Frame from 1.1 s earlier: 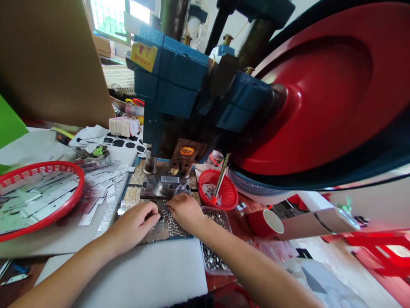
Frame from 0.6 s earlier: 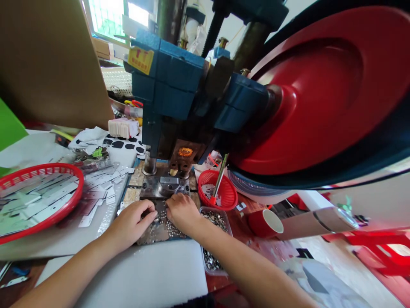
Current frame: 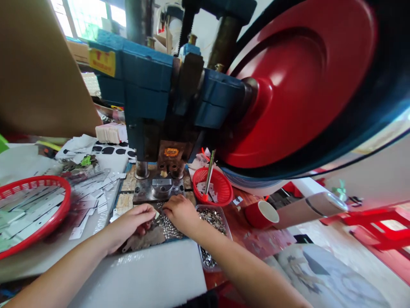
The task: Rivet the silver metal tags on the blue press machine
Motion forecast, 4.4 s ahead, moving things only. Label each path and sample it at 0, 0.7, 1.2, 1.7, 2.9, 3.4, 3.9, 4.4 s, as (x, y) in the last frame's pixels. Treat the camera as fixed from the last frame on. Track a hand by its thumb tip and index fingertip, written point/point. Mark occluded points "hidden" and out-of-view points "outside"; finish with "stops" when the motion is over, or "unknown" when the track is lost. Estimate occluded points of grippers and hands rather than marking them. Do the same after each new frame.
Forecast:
small metal clip plate: (156, 216) (157, 209) (160, 210) (160, 208) (160, 180) (160, 180) (155, 181) (154, 183)
left hand: (158, 212)/(153, 218) (154, 214)/(157, 212) (155, 216)/(161, 212) (156, 217)/(163, 210) (157, 177)/(158, 178) (157, 179)/(158, 177) (140, 186)/(141, 184) (110, 214)/(112, 211)
right hand: (166, 209)/(164, 211) (165, 208)/(163, 209) (165, 209)/(164, 210) (165, 209)/(164, 211) (173, 185)/(162, 180) (168, 186)/(160, 182) (210, 194)/(198, 191) (170, 180)/(170, 179)

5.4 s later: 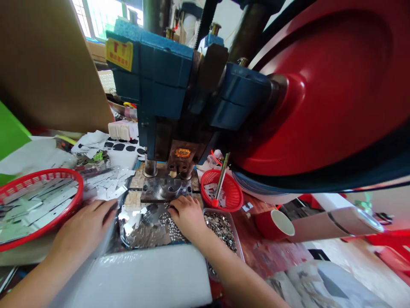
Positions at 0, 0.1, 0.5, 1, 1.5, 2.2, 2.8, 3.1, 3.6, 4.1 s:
silver metal tag: hidden hidden (111, 208) (148, 201) (159, 205) (173, 178) (170, 182) stops
left hand: (116, 210)/(117, 201) (113, 212)/(115, 204) (102, 216)/(108, 207) (142, 186)/(141, 184) (157, 198)/(161, 207) (168, 179)/(172, 175) (159, 196)/(158, 196) (155, 210)/(155, 211) (154, 209)/(159, 202) (154, 203)/(154, 200)
right hand: (173, 207)/(173, 208) (173, 208)/(172, 209) (176, 186)/(174, 188) (175, 191)/(167, 188) (164, 215)/(164, 217) (179, 181)/(178, 174) (189, 187)/(186, 185) (190, 199)/(185, 194) (189, 200)/(186, 199) (177, 180)/(175, 181)

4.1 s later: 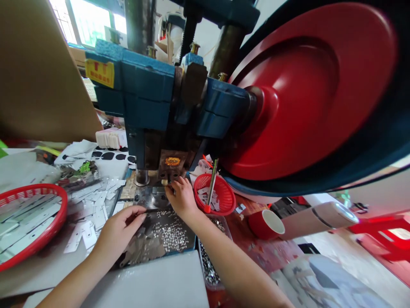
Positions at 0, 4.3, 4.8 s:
small red plastic basket: (215, 195) (96, 13) (89, 32)
left hand: (144, 213)/(145, 210) (111, 36)/(105, 35) unknown

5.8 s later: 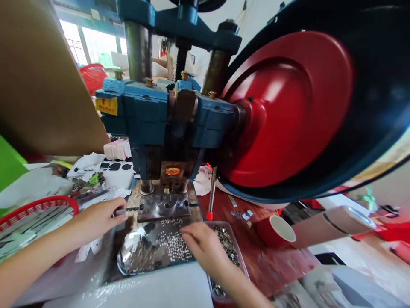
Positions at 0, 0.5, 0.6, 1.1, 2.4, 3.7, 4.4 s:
silver metal tag: (120, 211) (128, 243) (128, 240) (144, 219) (171, 196) (161, 200) (161, 200)
left hand: (124, 216)/(122, 213) (140, 244)/(137, 236) (138, 241)/(139, 239) (141, 220)/(144, 215) (166, 196)/(168, 192) (149, 231)/(149, 230) (153, 233)/(155, 232)
right hand: (184, 234)/(177, 234) (183, 220)/(181, 225) (183, 222)/(182, 226) (170, 200)/(167, 201) (182, 196)/(178, 193) (168, 198)/(165, 199) (165, 203)/(163, 201)

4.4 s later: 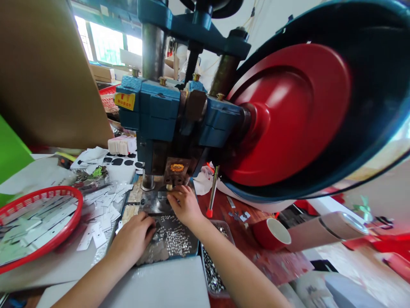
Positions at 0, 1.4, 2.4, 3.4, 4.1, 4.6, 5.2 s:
small metal clip plate: hidden (155, 206) (161, 193) (166, 190) (167, 191) (162, 195) (162, 194)
left hand: (154, 226)/(155, 226) (151, 208)/(155, 204) (162, 191)/(161, 191) (165, 192)/(167, 191) (165, 191)/(168, 189) (146, 180)/(148, 178) (142, 177)/(141, 173)
right hand: (168, 198)/(166, 197) (178, 198)/(171, 194) (178, 199)/(168, 192) (174, 200)/(166, 194) (176, 200)/(166, 193) (214, 206)/(203, 200) (179, 194)/(178, 192)

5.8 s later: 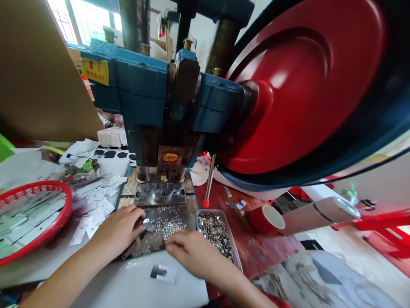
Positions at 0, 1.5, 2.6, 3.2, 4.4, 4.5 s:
left hand: (144, 223)/(145, 221) (110, 207)/(112, 203) (159, 183)/(160, 182) (145, 199)/(146, 199) (146, 220)/(147, 218) (146, 220)/(146, 221)
right hand: (171, 239)/(165, 245) (166, 194)/(161, 194) (169, 185)/(166, 184) (178, 192)/(174, 193) (171, 186)/(168, 188) (168, 184)/(165, 185)

